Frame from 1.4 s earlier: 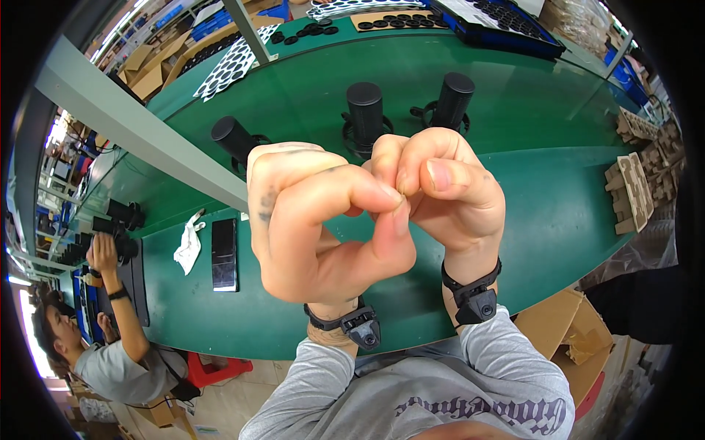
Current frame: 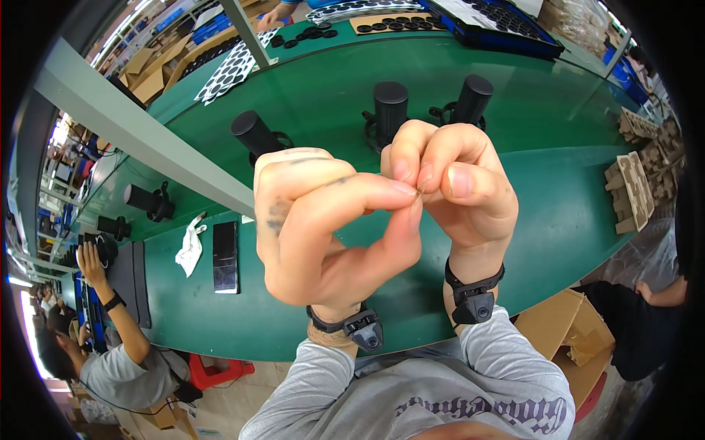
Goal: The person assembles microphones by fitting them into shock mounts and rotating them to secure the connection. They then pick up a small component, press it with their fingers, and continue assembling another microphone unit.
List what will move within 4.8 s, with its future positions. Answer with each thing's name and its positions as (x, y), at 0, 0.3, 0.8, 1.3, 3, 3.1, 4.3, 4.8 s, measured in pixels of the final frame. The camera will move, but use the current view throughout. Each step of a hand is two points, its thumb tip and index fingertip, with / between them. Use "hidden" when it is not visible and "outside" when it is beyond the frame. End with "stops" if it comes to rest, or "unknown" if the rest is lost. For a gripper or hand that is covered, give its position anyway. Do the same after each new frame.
black microphone with shock mount: (468, 107) (468, 107) (468, 107) (468, 107) (505, 143) (503, 144) (484, 282) (489, 290)
black microphone with shock mount: (390, 113) (390, 113) (390, 113) (390, 113) (390, 113) (390, 113) (469, 195) (497, 187)
left hand: (411, 189)/(383, 180) (398, 186)/(380, 175) (385, 176)/(379, 171) (382, 180)/(367, 174) (209, 429)/(223, 415) (209, 429)/(223, 414) (458, 265)/(411, 189) (436, 285)/(476, 259)
right hand: (451, 178)/(423, 183) (448, 180)/(420, 184) (447, 189)/(418, 180) (439, 192)/(408, 180) (499, 102)/(485, 63) (492, 104)/(474, 58) (524, 141)/(458, 85) (553, 149)/(465, 77)

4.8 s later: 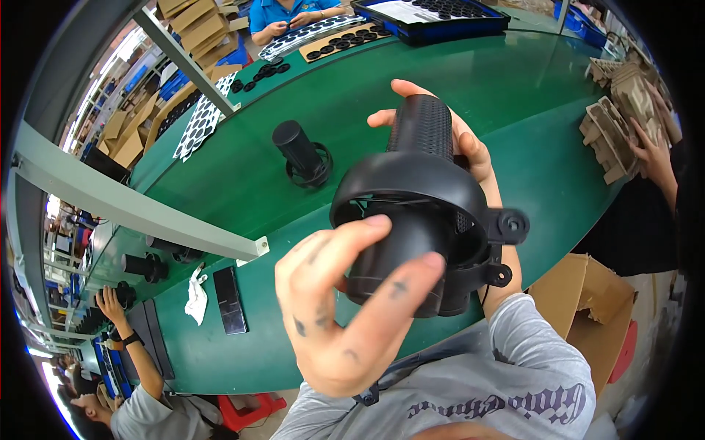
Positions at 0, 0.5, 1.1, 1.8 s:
black microphone with shock mount: (463, 284) (477, 269) (485, 285) (456, 186)
black microphone with shock mount: (413, 192) (417, 207) (433, 186) (499, 45)
left hand: (406, 289)/(419, 261) (434, 302)/(461, 298) (455, 320)/(452, 302) (451, 260)/(394, 189)
right hand: (489, 130)/(395, 87) (493, 137)/(399, 91) (493, 112)/(413, 70) (546, 96)/(490, 74)

